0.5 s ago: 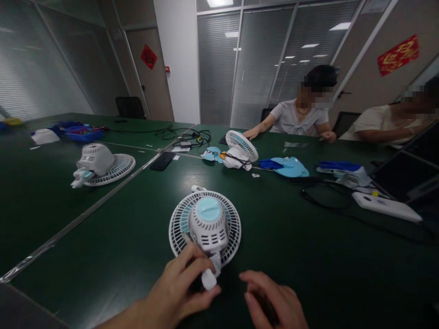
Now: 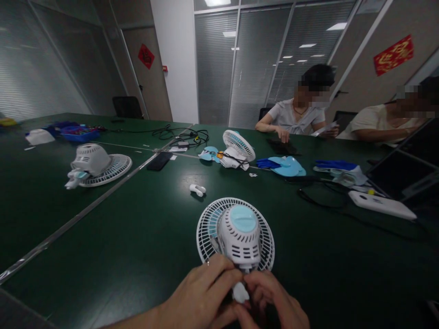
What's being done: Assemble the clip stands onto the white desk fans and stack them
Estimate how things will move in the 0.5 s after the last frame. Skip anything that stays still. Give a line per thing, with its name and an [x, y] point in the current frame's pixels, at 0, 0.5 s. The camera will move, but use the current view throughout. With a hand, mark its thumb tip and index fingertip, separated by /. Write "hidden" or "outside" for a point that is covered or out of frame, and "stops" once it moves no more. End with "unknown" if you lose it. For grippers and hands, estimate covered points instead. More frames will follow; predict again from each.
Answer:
white knob screw: [240, 292] [253, 282]
left hand: [245, 309]/[245, 280] [193, 195]/[203, 187]

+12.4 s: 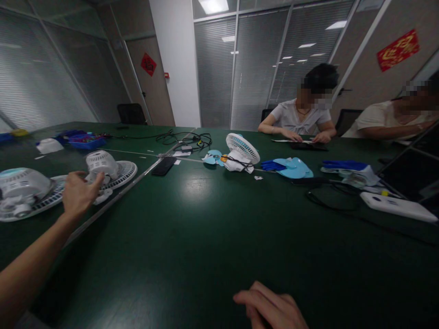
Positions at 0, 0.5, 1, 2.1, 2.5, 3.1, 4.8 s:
white desk fan without rear cap: [106, 170] [106, 166] [148, 173] [262, 264] [261, 263] [261, 262] [260, 237]
white forked stand bracket: [103, 196] [103, 196] [103, 196] [103, 196] hidden hidden [222, 282]
left hand: [106, 179]/[96, 175] [107, 175]/[97, 177] [132, 172]/[126, 183] [153, 210]/[150, 191] [133, 194]/[132, 187] [178, 257]/[201, 245] [222, 287]/[211, 280]

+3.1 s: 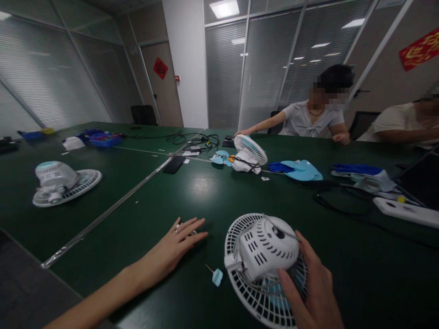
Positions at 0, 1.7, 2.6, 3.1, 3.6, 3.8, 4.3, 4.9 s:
white desk fan without rear cap: [266, 256] [266, 234] stops
white forked stand bracket: hidden [228, 269] [240, 278] [245, 282] [251, 276] [251, 277] [252, 276] [254, 274]
light blue wing screw: [217, 276] hidden hidden hidden [290, 274] [285, 270] [279, 265] [276, 261]
left hand: [188, 247]/[208, 238] [229, 271]/[219, 265] unknown
right hand: [282, 269]/[297, 237] [301, 266]/[294, 249] [218, 312]/[215, 308] outside [284, 288]/[281, 275] [280, 287]/[278, 274] [274, 280]/[270, 271] [266, 277]/[266, 267]

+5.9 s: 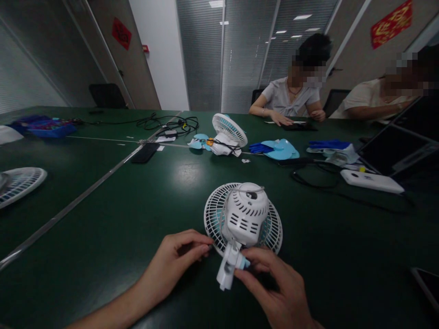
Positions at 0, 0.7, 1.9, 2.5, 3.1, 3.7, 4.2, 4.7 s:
small metal nut: [210, 247] [224, 252] hidden hidden hidden hidden hidden hidden
left hand: [208, 244]/[214, 243] [225, 254]/[229, 252] [223, 278]/[228, 250] [225, 278]/[230, 250] [225, 277]/[230, 250] [224, 276]/[230, 250] [224, 275]/[230, 248] [224, 274]/[230, 246]
right hand: [239, 271]/[241, 259] [240, 273]/[243, 262] [252, 269]/[244, 262] [255, 258]/[246, 255] [246, 268]/[243, 252] [254, 265]/[244, 268] [255, 257]/[246, 266] [253, 256]/[246, 271]

